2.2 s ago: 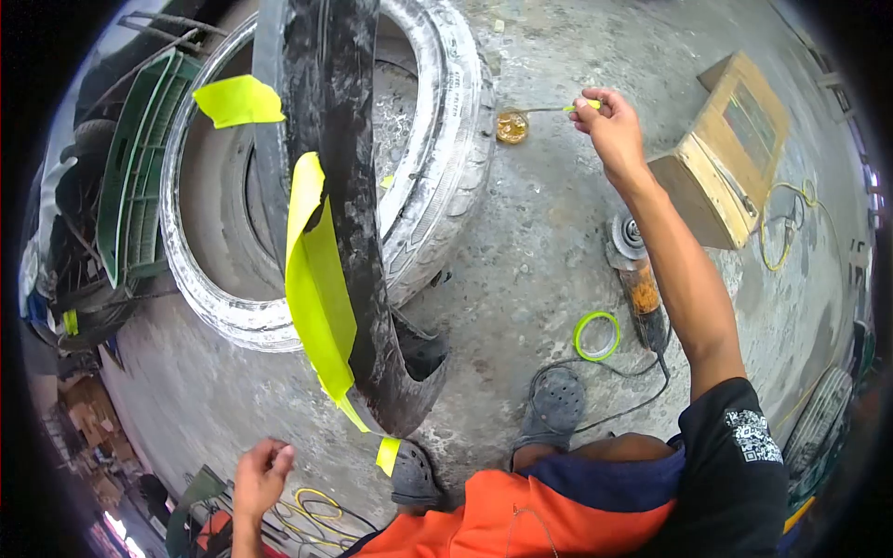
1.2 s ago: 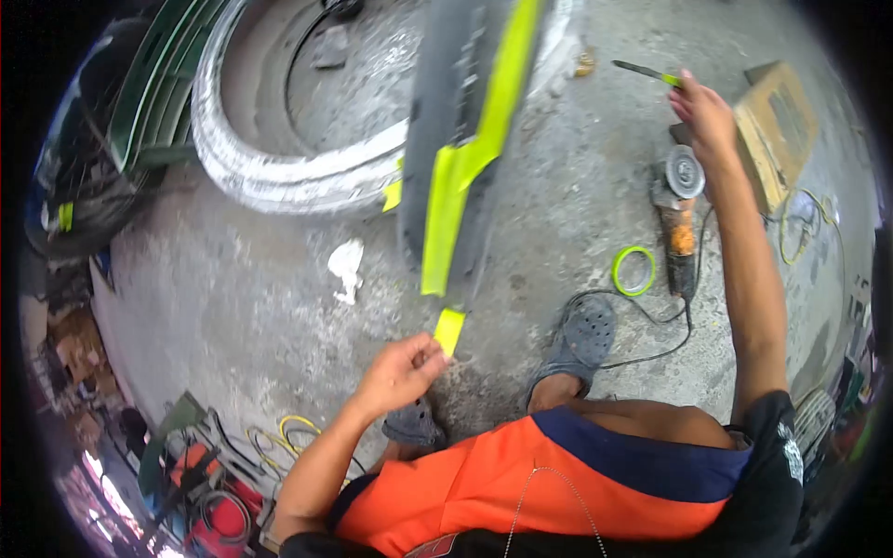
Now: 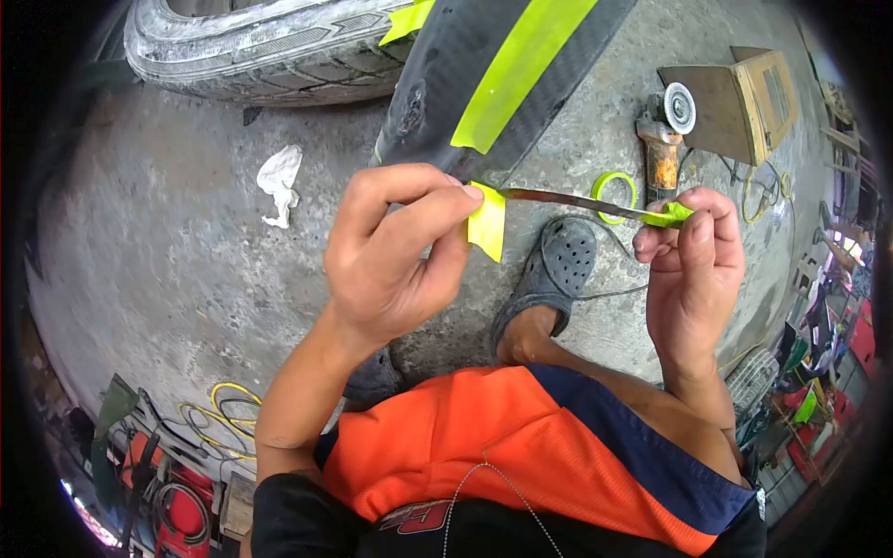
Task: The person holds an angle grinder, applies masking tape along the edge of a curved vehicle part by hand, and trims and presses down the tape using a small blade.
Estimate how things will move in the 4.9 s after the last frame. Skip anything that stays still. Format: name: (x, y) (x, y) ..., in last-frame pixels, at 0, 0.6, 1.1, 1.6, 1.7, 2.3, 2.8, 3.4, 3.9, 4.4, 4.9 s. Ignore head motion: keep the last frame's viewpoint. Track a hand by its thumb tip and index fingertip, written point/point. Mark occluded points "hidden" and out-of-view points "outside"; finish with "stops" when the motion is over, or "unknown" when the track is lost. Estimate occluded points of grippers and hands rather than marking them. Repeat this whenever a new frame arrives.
small blade with neon tape-wrapped handle: (603, 206) (613, 209) (616, 213) (617, 214) (610, 214) (619, 208) (619, 217) (622, 214) (609, 216) (608, 215) (615, 209)
left hand: (451, 207)/(474, 195) (456, 202)/(476, 191) (458, 204)/(477, 190) (455, 204)/(476, 186) (455, 203)/(476, 186) (454, 206)/(472, 192) (452, 206)/(468, 189) (460, 201)/(468, 186) (460, 201)/(464, 184) stops
right hand: (702, 216)/(681, 192) (699, 236)/(697, 203) (693, 249)/(703, 209) (692, 248)/(702, 209) (684, 247)/(695, 208) (702, 248)/(708, 207) (704, 249)/(709, 212) (705, 251)/(713, 209) (689, 254)/(697, 208) (688, 255)/(699, 207) (714, 237)/(705, 201)

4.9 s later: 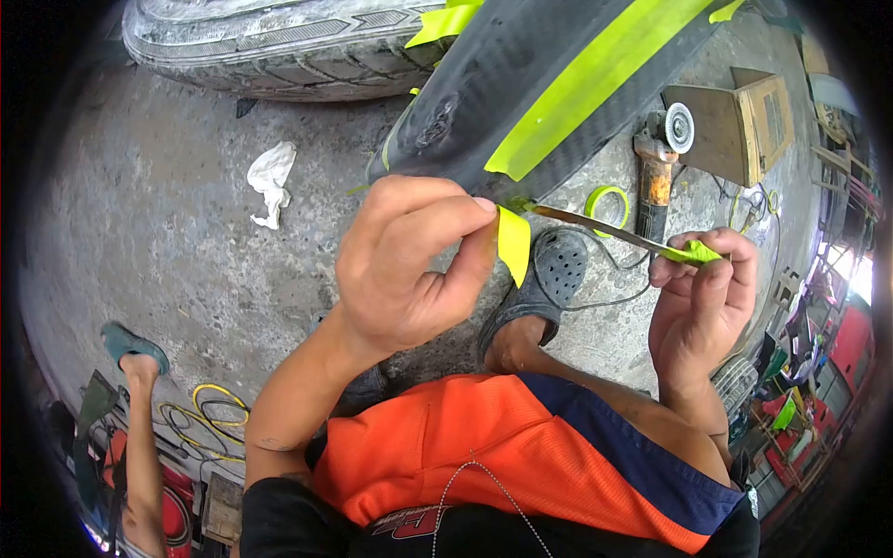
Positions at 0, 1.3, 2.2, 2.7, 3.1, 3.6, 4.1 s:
small blade with neon tape-wrapped handle: (628, 237) hidden (619, 246) (622, 243) (623, 240) (632, 239) (663, 210)
short wide piece of neon masking tape: (513, 244) (519, 240) (522, 203) (521, 200) (517, 197) (521, 199) (529, 199)
left hand: (476, 222)/(490, 207) (495, 224)/(467, 199) (488, 216)/(465, 195) (487, 218)/(466, 193) unknown
right hand: (720, 272)/(712, 235) (539, 302)/(555, 235) (558, 213)/(568, 198) (561, 205)/(574, 200) (557, 198)/(577, 202) (562, 194)/(599, 199) (580, 178)/(630, 160)

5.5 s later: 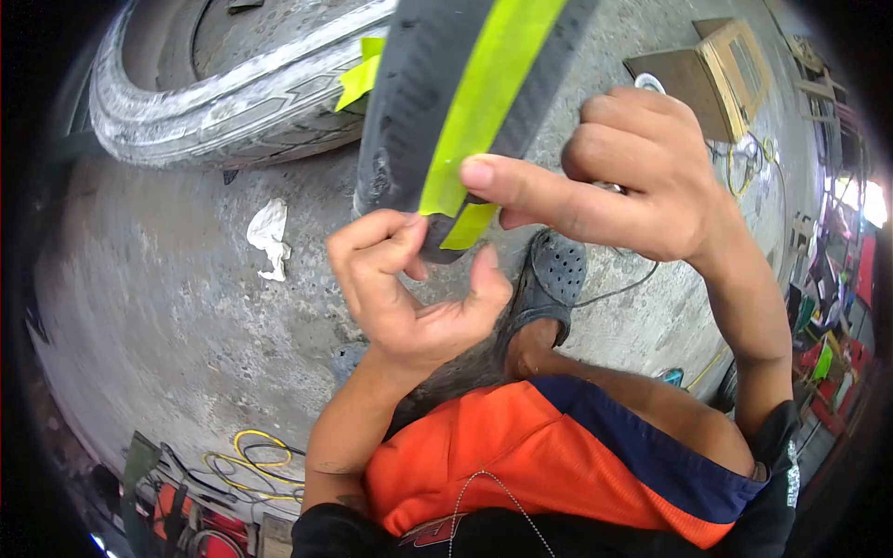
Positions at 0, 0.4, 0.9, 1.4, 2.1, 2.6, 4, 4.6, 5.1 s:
small blade with neon tape-wrapped handle: hidden hidden (603, 185) (554, 181) (549, 173) (548, 165) (608, 149) (643, 89) (637, 83)
left hand: (474, 253)/(424, 223) (465, 249)/(417, 220) (450, 266)/(407, 224) (437, 272)/(408, 231) (443, 272)/(393, 231) (440, 274)/(392, 229) (428, 278)/(392, 229) (196, 152)/(165, 110) (290, 388)/(264, 404)
right hand: (534, 203)/(476, 175) (541, 206)/(486, 192) (619, 167)/(605, 129) (575, 158)/(564, 126) (576, 149)/(565, 122) (588, 143)/(574, 117) (642, 132)/(634, 103) (668, 83)/(640, 43) (657, 79)/(612, 39)

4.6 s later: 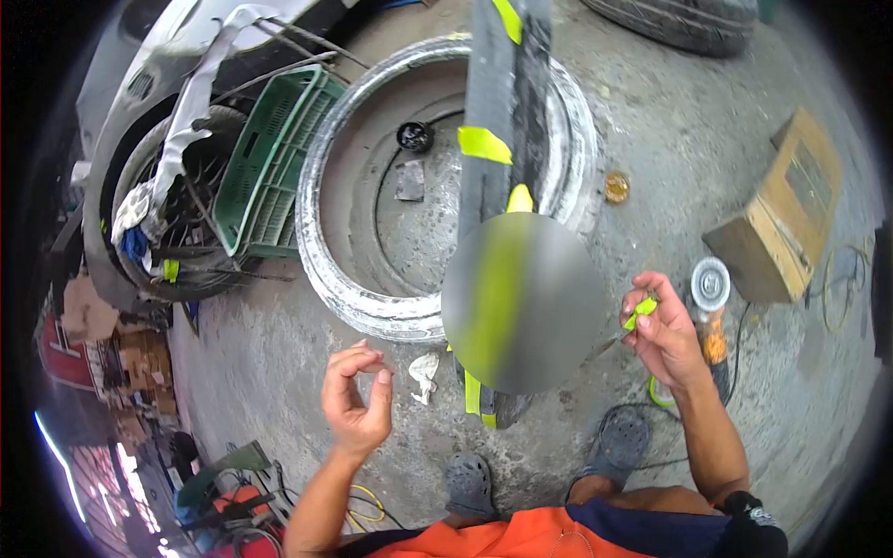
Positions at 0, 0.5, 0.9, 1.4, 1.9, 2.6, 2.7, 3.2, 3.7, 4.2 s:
small blade with neon tape-wrapped handle: (624, 329) (629, 319) (627, 366) (659, 428) (633, 405) (690, 259) (673, 208) (645, 184) (665, 205) hidden
left hand: (383, 371)/(372, 358) (401, 461)/(384, 463) (425, 451)/(417, 452) (460, 402)/(452, 391) (473, 396)/(468, 391) (468, 412)/(458, 399) (465, 414)/(444, 392) (471, 418)/(459, 405) (473, 409)/(465, 396) (475, 401)/(471, 394)
right hand: (641, 321)/(636, 279) (634, 319)/(622, 276) (636, 355)/(634, 315) (667, 418)/(681, 389) (636, 405)/(654, 384) (697, 263)/(709, 247) (676, 209)/(686, 197) (648, 182)/(656, 175) (676, 204)/(683, 203) (673, 210)/(677, 205)

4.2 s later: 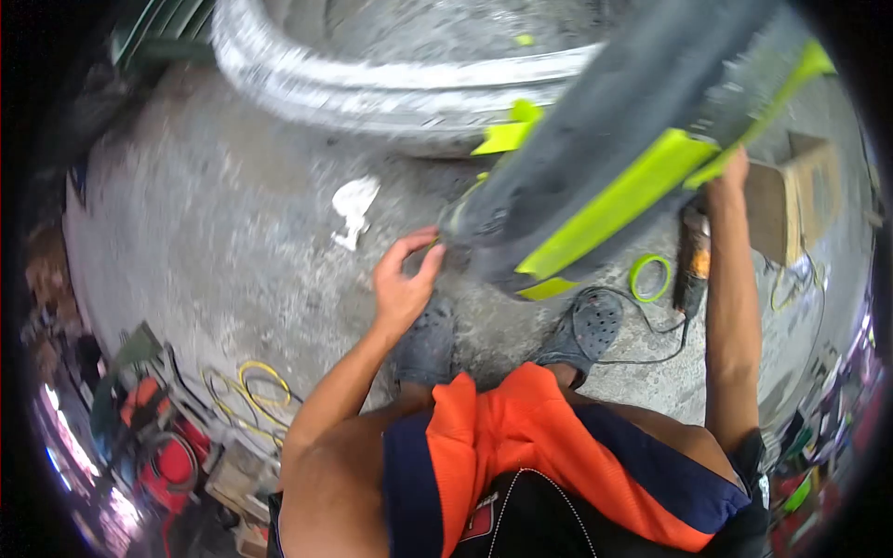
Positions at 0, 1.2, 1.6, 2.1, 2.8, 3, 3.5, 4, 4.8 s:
small blade with neon tape-wrapped handle: hidden (693, 140) (649, 325) (405, 328) (383, 236) (381, 241) (396, 248) (389, 257) (386, 255)
right hand: (714, 121)/(716, 119) (704, 146)/(704, 142) (651, 325)/(658, 313) (407, 342)/(396, 329) (396, 229)/(376, 223) (393, 234)/(373, 230) (411, 243)/(395, 243) (403, 249)/(386, 250) (403, 252)/(382, 253)

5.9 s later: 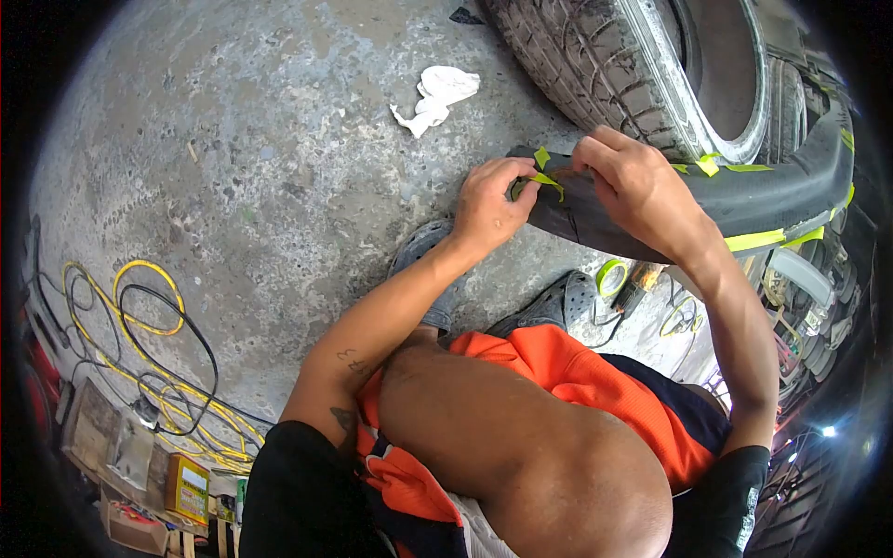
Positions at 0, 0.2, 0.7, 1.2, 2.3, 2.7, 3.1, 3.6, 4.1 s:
small blade with neon tape-wrapped handle: (573, 172) (572, 169) (570, 168) (583, 158) (576, 151) (575, 150) (572, 151) (573, 153) (631, 149)
right hand: (605, 179)/(587, 167) (605, 174)/(589, 164) (602, 175)/(586, 162) (615, 163)/(597, 145) (580, 137)/(591, 126) (580, 135)/(590, 124) (576, 141)/(586, 128) (575, 144)/(586, 133) (641, 146)/(653, 135)

